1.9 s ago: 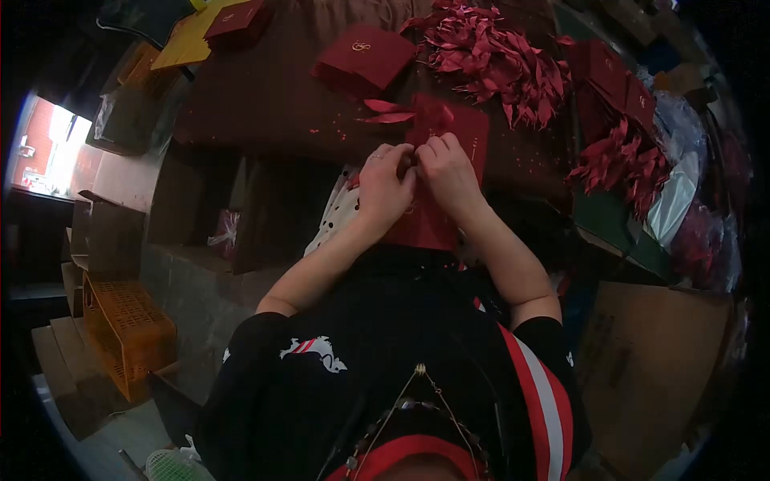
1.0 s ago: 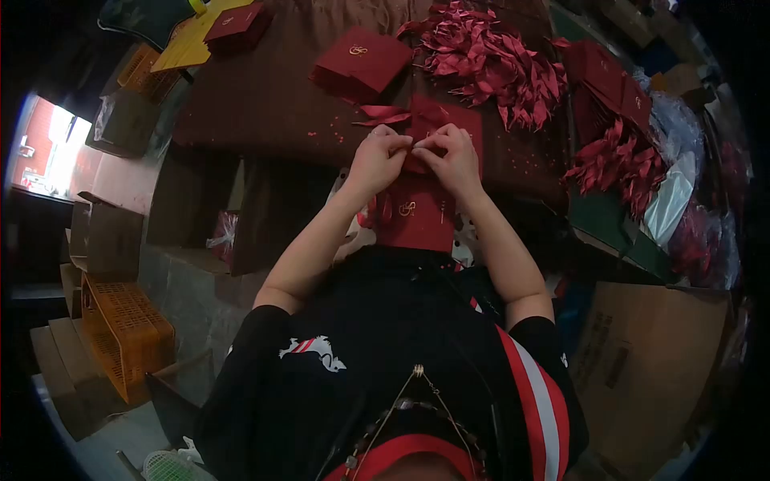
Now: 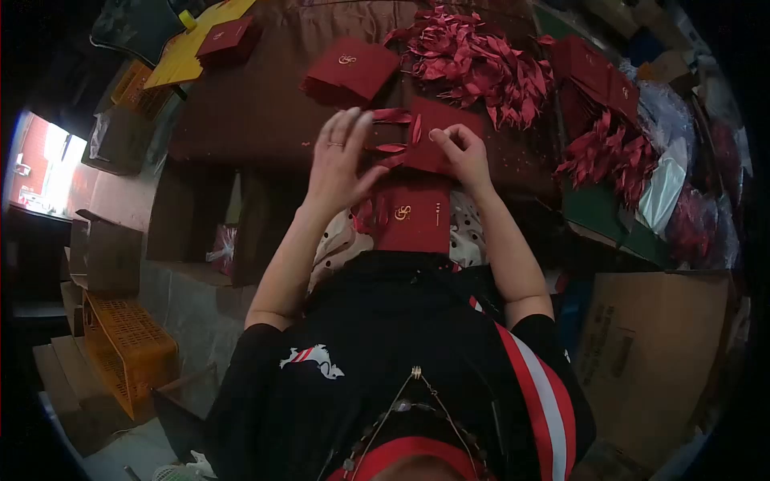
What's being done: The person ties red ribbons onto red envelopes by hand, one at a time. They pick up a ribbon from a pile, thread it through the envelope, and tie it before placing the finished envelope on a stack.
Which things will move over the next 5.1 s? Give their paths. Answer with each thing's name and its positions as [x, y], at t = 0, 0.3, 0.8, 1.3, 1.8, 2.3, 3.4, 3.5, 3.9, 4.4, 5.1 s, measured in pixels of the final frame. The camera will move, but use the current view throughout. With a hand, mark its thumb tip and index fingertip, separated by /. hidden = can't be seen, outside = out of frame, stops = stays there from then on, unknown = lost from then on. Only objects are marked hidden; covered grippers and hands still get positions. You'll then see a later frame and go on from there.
red envelope with gold logo: [443, 137] [440, 145] [426, 217] stops
red envelope with gold logo: [354, 67] [354, 67] [354, 67] [358, 74] [415, 145] [412, 149] [423, 159] [424, 162] [433, 165] [432, 166] [442, 164]
red satin ribbon: [403, 127] [376, 131] [364, 185] [372, 212] stops
red satin ribbon: hidden hidden [460, 86] [459, 93] [461, 90] [461, 106] [460, 113] [461, 117] [452, 124] [391, 140] [432, 137]
left hand: [379, 165]/[373, 117] [411, 183]/[429, 162] [397, 250]/[409, 224] [388, 123]/[372, 87] [407, 149]/[390, 124] [404, 147]/[382, 127] [407, 161]/[398, 129] [403, 161]/[399, 132] [401, 144]/[403, 132] [352, 136]/[350, 122] [422, 180]/[422, 154]
right hand: [433, 132]/[441, 143] [460, 113]/[464, 108] [450, 97]/[450, 91] [451, 104]/[451, 100] [440, 105]/[438, 97] [411, 127]/[412, 121] [408, 142]/[412, 136] [413, 140]/[416, 133] [414, 149]/[421, 146] [422, 150]/[430, 125] [478, 116]/[492, 107]

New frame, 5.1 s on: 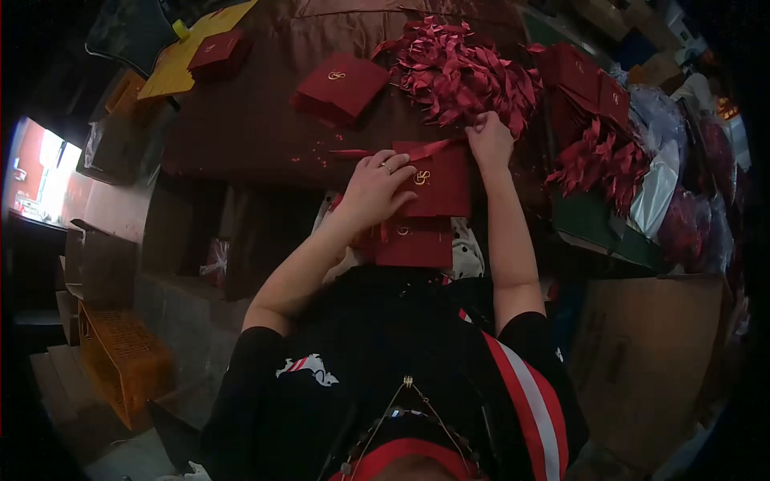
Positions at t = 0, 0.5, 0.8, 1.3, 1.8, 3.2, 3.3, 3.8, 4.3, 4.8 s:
red envelope with gold logo: [430, 179] [423, 163] [418, 161] [426, 160] [429, 159] [431, 162] [429, 163] [424, 166] [408, 244] [408, 244]
red envelope with gold logo: [343, 84] [343, 84] [343, 84] [343, 84] [343, 84] [343, 84] [343, 84] [343, 84] [404, 173] [405, 182]
red satin ribbon: [421, 150] [399, 134] [397, 132] [401, 133] [403, 135] [393, 145] [390, 147] [377, 137] [357, 233] [357, 233]
red satin ribbon: hidden hidden hidden hidden hidden hidden hidden hidden [452, 106] [447, 126]
left hand: [411, 195]/[411, 169] [393, 173]/[375, 152] [398, 186]/[375, 161] [396, 182]/[383, 155] [391, 182]/[387, 164] [324, 158]/[324, 157] [315, 168]/[317, 163] [382, 177]/[394, 170] [370, 139]/[365, 131] [383, 169]/[367, 156]
right hand: [467, 128]/[481, 119] [420, 147]/[416, 136] [430, 140]/[422, 126] [406, 167]/[407, 160] [400, 173]/[404, 168] [408, 160]/[422, 153] [407, 159]/[420, 153] [447, 122]/[448, 117] [444, 116]/[449, 112] [409, 147]/[413, 139]

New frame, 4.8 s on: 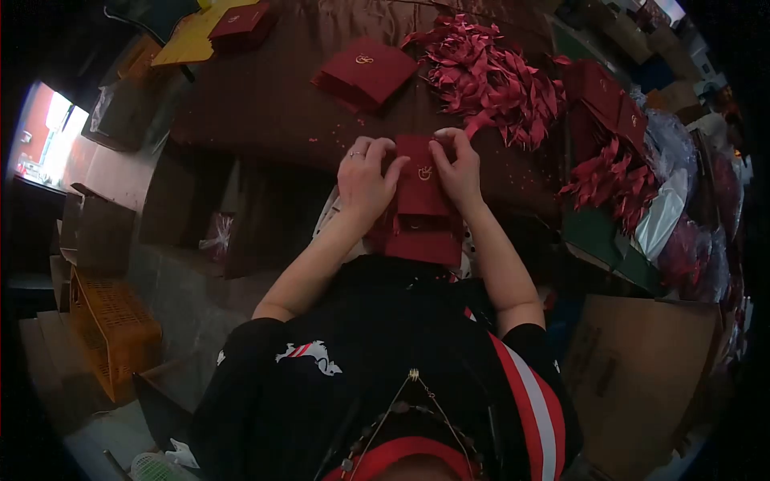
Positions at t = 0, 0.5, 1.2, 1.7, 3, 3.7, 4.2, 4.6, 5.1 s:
red envelope with gold logo: [423, 176] [424, 173] [424, 177] [428, 183] [423, 182] [434, 183] [443, 167] stops
red satin ribbon: [473, 125] [473, 132] [477, 132] [477, 147] [412, 150] [439, 155] [434, 141] [409, 141] [410, 139]
left hand: [404, 160]/[390, 145] [411, 173]/[398, 152] [409, 178]/[406, 151] [402, 161]/[408, 149] [345, 137]/[345, 133] [409, 179]/[408, 152] [418, 167]/[417, 141] [415, 196]/[399, 176] [414, 197]/[402, 179]
right hand: [433, 142]/[438, 134] [424, 154]/[426, 147] [416, 161]/[417, 155] [420, 161]/[420, 143] [412, 167]/[415, 143] [487, 139]/[506, 155] [472, 146]/[475, 138] [433, 160]/[431, 151] [425, 168]/[424, 161]

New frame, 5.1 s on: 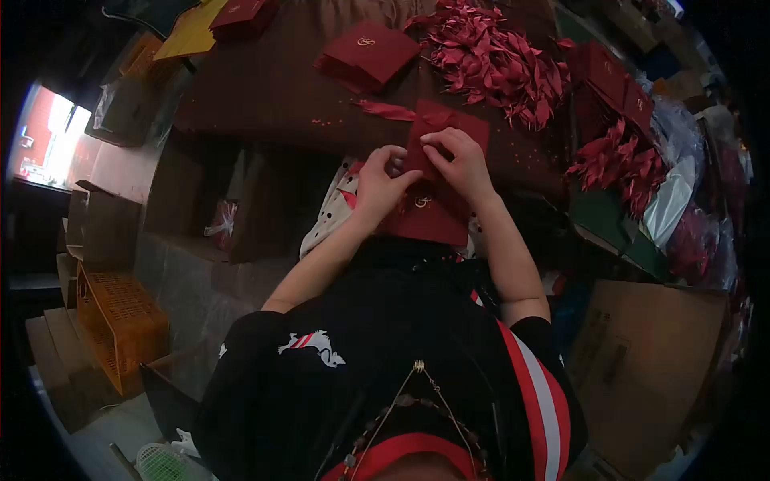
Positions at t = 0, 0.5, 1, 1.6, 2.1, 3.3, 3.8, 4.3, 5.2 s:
red envelope with gold logo: [446, 143] [446, 136] [449, 136] [451, 137] [457, 139] [468, 138] [459, 142] [464, 146] [422, 209]
red satin ribbon: [413, 117] [416, 106] [420, 111] [425, 114] [435, 115] [449, 109] [459, 117] [447, 126] [364, 175]
left hand: [418, 175]/[406, 158] [406, 165]/[399, 148] [409, 162]/[400, 156] [409, 163]/[405, 157] [404, 172]/[407, 163] [415, 142]/[418, 135] [404, 138]/[408, 136] [404, 164]/[407, 111] [391, 113]/[389, 76]
right hand: [429, 145]/[428, 139] [423, 153]/[428, 148] [416, 157]/[423, 152] [421, 160]/[430, 157] [424, 162]/[429, 156] [428, 153]/[437, 145] [462, 117]/[467, 110] [463, 114]/[462, 113] [501, 115]/[505, 111]

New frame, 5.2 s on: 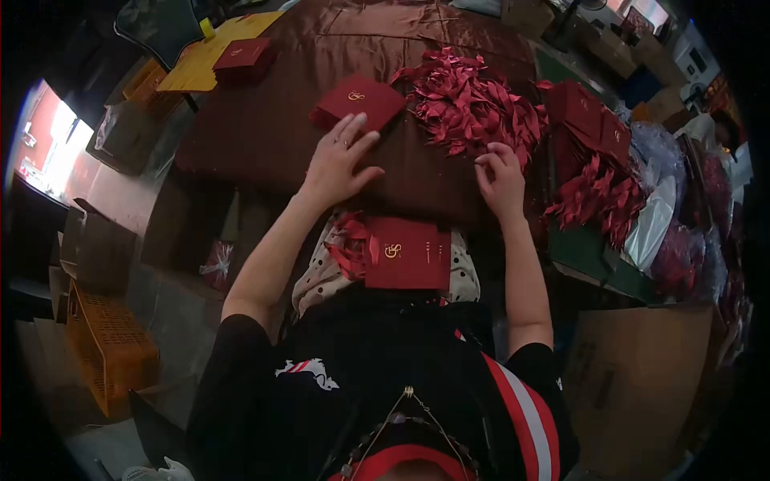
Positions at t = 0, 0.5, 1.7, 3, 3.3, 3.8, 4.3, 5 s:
red envelope with gold logo: [362, 103] [410, 177] [413, 185] [417, 200] [415, 203] [422, 207] [430, 205] [427, 199]
red satin ribbon: [484, 143] [465, 147] [458, 153] [456, 156] [463, 155] [456, 156] [423, 175] [417, 173]
left hand: [378, 168]/[376, 132] [430, 241]/[426, 202] [396, 199]/[387, 165] [406, 218]/[403, 177] [390, 185]/[402, 172] [386, 180]/[388, 178] [409, 208]/[415, 180] [408, 204]/[414, 181]
right hand: [480, 165]/[483, 161] [436, 170]/[440, 165] [411, 178]/[416, 175] [411, 185]/[416, 182] [412, 182]/[418, 178] [416, 186]/[426, 174] [433, 173]/[439, 165] [459, 161]/[463, 156]

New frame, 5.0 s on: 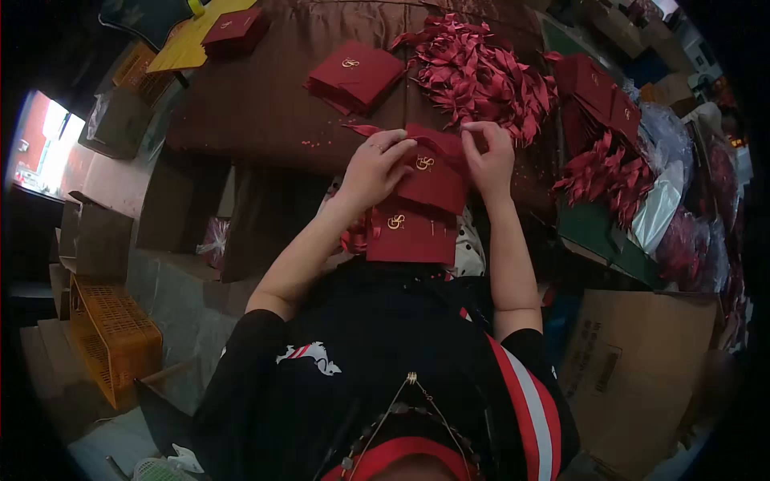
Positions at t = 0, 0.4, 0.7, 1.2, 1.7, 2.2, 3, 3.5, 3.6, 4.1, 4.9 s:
red envelope with gold logo: [432, 168] [427, 166] [428, 164] [431, 162] [436, 161] [433, 152] [431, 153] [428, 159] [429, 159] [435, 154] [442, 156]
red satin ribbon: [421, 141] [392, 139] [393, 137] [398, 140] [403, 141] [401, 133] [401, 135] [404, 140] stops
left hand: [412, 174]/[418, 149] [403, 186]/[386, 166] [401, 186]/[386, 168] [395, 183]/[390, 167] [394, 185]/[393, 170] [396, 183]/[397, 164] [394, 184]/[392, 164] [392, 186]/[389, 169] [393, 186]/[391, 169] [397, 182]/[396, 166] [399, 179]/[401, 163]
right hand: [467, 130]/[470, 124] [420, 159]/[417, 150] [414, 165]/[415, 156] [406, 175]/[409, 169] [407, 177]/[412, 176] [405, 174]/[408, 169] [408, 175]/[411, 171] [405, 185]/[406, 180] [407, 182]/[408, 176] [411, 174]/[417, 169] [416, 170]/[420, 166]

